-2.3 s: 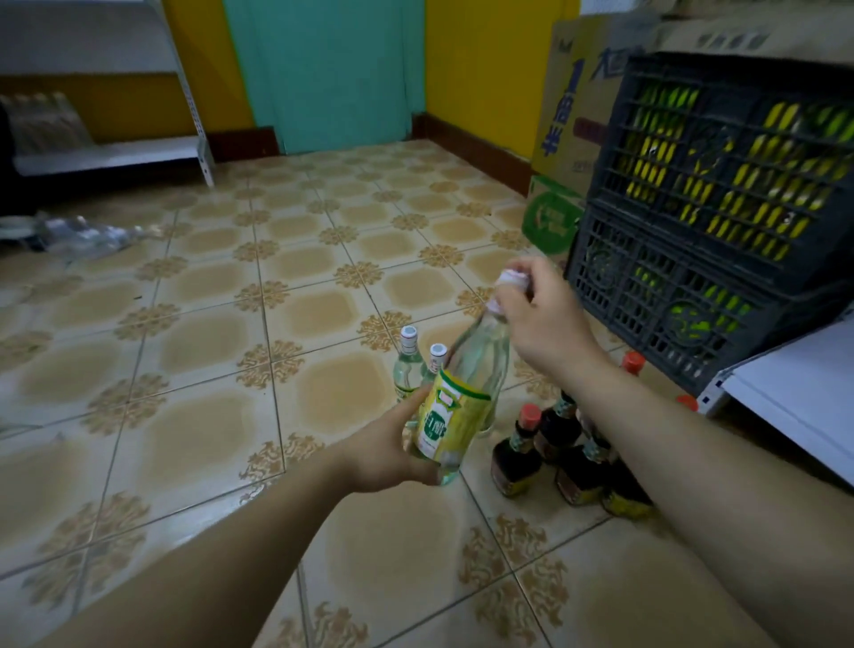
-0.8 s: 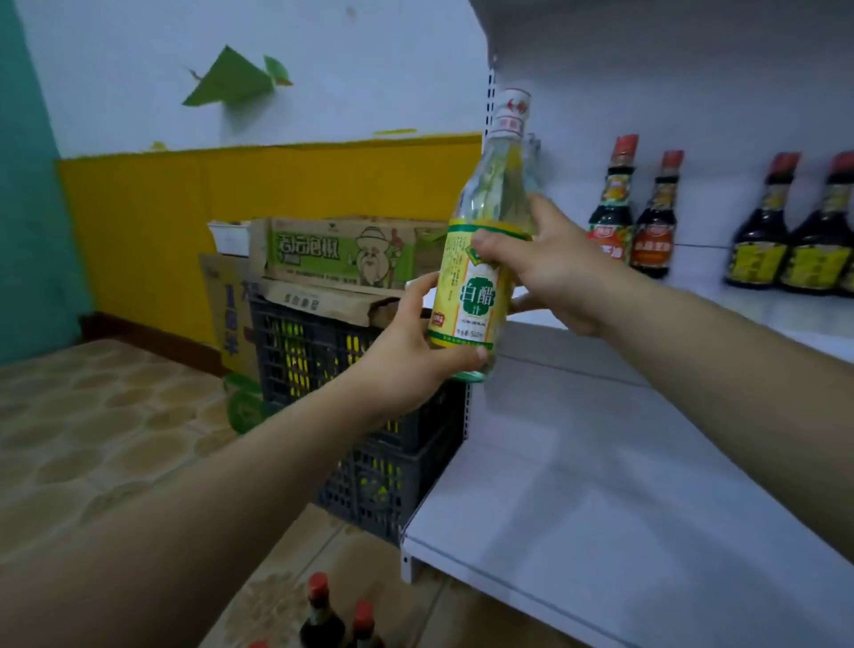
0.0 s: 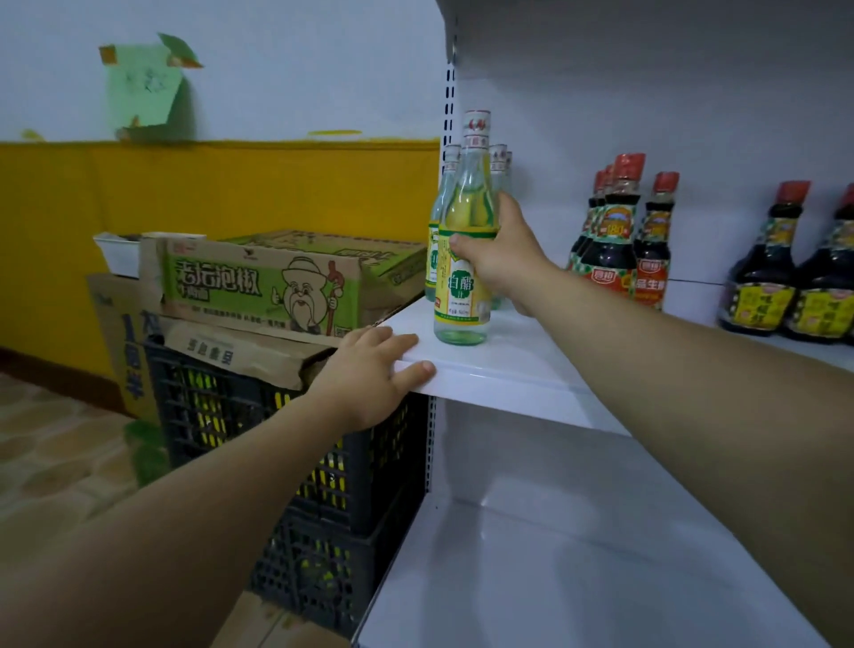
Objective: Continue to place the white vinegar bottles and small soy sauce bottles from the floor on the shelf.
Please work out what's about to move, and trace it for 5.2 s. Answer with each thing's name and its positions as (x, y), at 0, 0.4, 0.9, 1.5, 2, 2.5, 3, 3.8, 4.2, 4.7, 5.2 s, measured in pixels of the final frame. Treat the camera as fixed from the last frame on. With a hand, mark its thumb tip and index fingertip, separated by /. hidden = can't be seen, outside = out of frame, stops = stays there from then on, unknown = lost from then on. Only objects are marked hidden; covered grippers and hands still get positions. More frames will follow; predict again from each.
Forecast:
clear white vinegar bottle: (467, 243) (434, 236) (436, 235) (435, 234) (428, 238) stops
left hand: (426, 360)/(413, 330) (424, 361)/(414, 329) (424, 362)/(414, 331) (425, 363)/(413, 332) (422, 362)/(411, 332) (405, 457)/(373, 380) outside outside outside unknown
right hand: (450, 239)/(479, 196) (412, 253)/(465, 203) (415, 248)/(463, 202) (407, 250)/(452, 194) (419, 259)/(465, 197) (450, 369)/(489, 299) outside outside outside unknown

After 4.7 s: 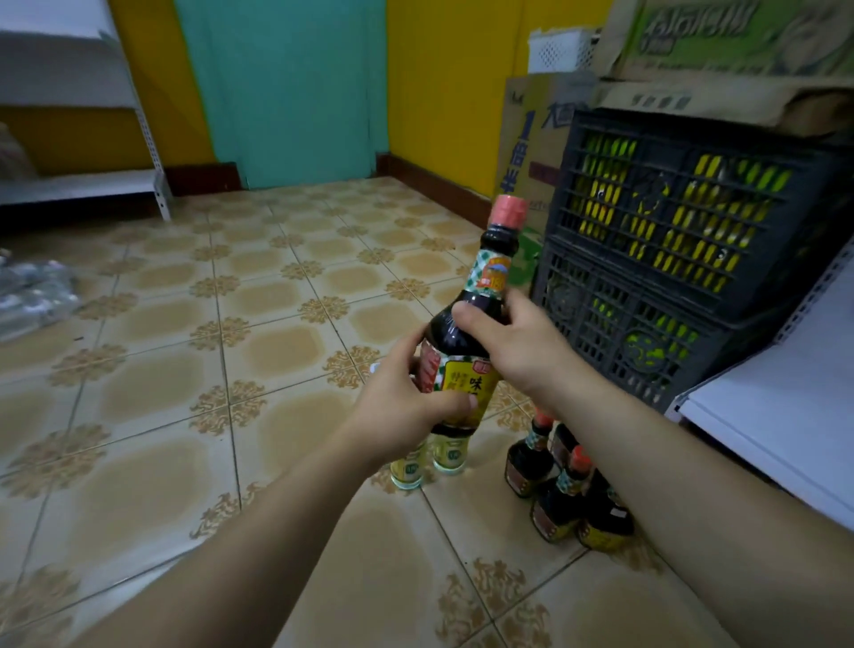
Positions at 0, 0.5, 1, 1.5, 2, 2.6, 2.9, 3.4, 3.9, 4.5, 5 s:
small yellow-label soy sauce bottle: (464, 341) (520, 261) (623, 219) hidden hidden hidden hidden hidden outside outside hidden
left hand: (475, 405)/(452, 323) (504, 352)/(499, 300) (593, 332)/(567, 262) unknown
right hand: (451, 305)/(459, 298) (535, 189)/(523, 197) (621, 159)/(602, 152) unknown

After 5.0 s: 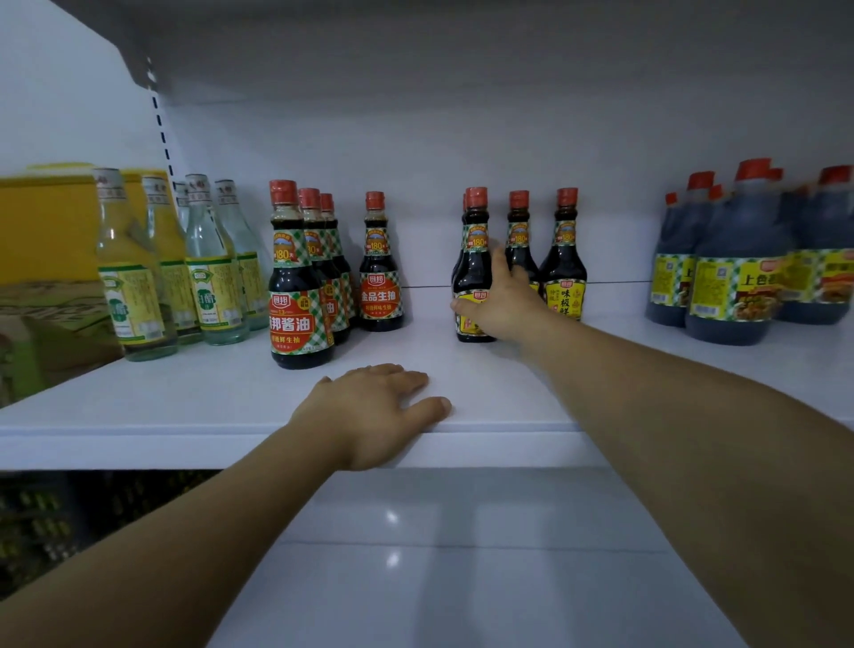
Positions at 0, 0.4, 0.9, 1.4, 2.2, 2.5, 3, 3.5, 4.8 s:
left hand: (447, 398)/(427, 369) (409, 419)/(388, 361) outside unknown
right hand: (450, 299)/(496, 241) (409, 354)/(456, 298) outside unknown

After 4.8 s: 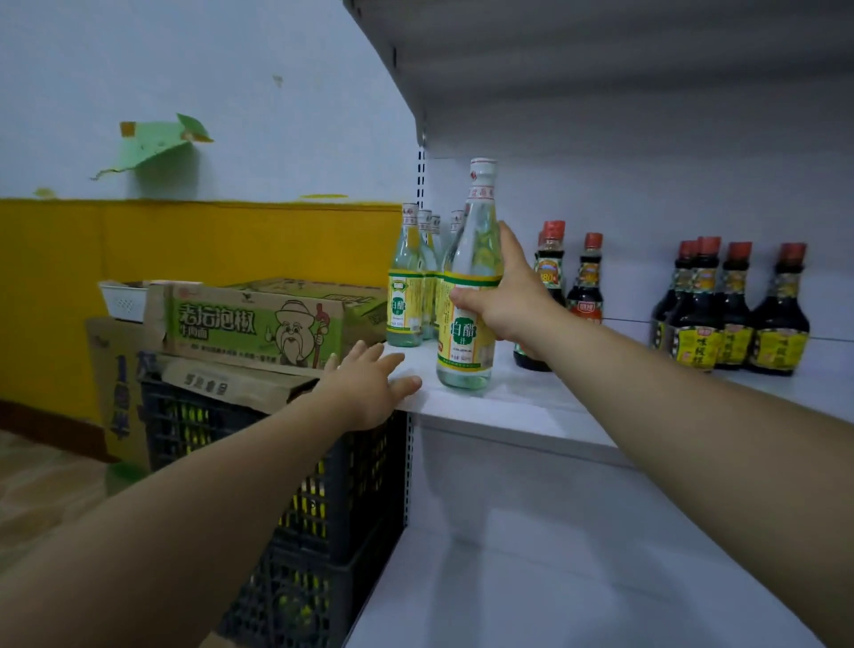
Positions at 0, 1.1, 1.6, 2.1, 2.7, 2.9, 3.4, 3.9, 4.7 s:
clear white vinegar bottle: (471, 291) (444, 284) (442, 282) (444, 281) (448, 284) (443, 284) (438, 289) stops
left hand: (417, 375)/(401, 346) (408, 376)/(405, 359) (408, 377)/(404, 360) (407, 376)/(404, 360) (407, 379)/(403, 362) (407, 377)/(403, 361) (388, 470)/(364, 413) outside outside
right hand: (450, 295)/(493, 220) (428, 287)/(466, 249) (394, 301)/(436, 240) (402, 292)/(452, 243) (419, 283)/(471, 274) (422, 282)/(469, 270) (407, 360)/(440, 321) outside outside

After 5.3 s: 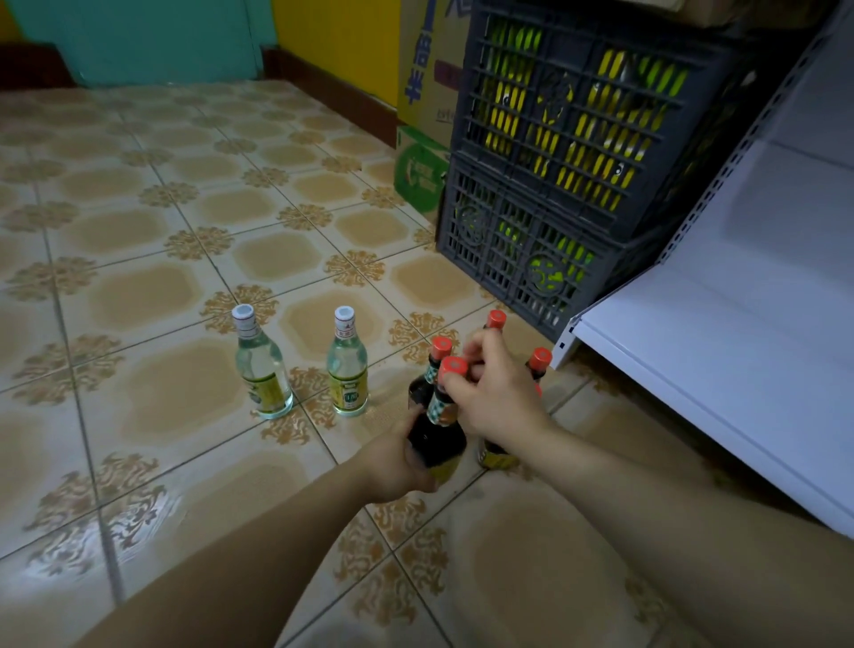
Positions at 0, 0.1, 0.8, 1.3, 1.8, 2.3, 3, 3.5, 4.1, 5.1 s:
small yellow-label soy sauce bottle: (438, 432) (425, 422) (436, 239) hidden hidden hidden hidden outside hidden hidden
left hand: (438, 480)/(423, 397) (430, 468)/(426, 388) (415, 332)/(412, 226) outside unknown
right hand: (442, 366)/(461, 355) (440, 340)/(462, 321) (446, 166)/(437, 191) outside unknown

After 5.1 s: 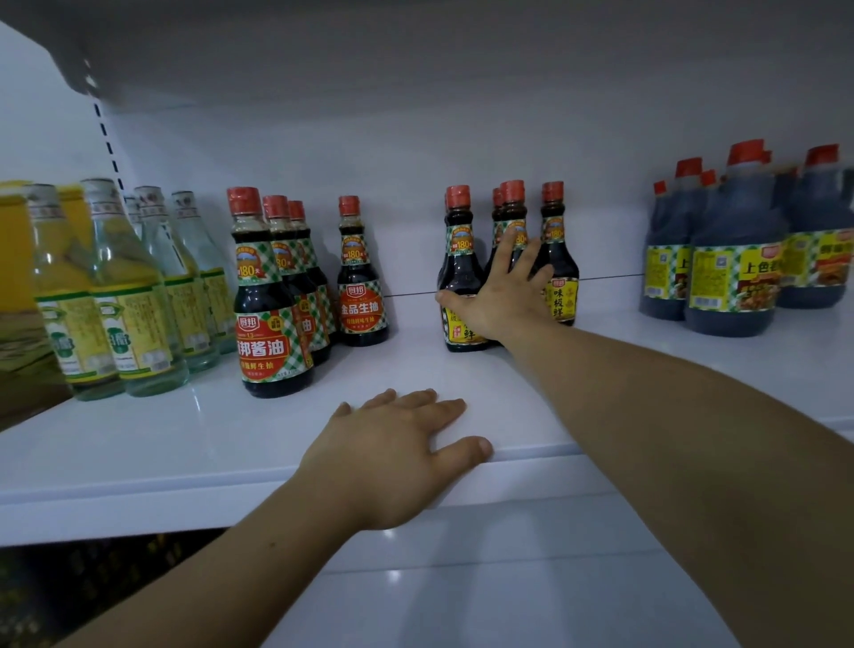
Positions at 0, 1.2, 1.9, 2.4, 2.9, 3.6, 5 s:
small yellow-label soy sauce bottle: outside outside outside outside hidden hidden (595, 281)
right hand: (436, 295)/(514, 229) outside outside outside unknown

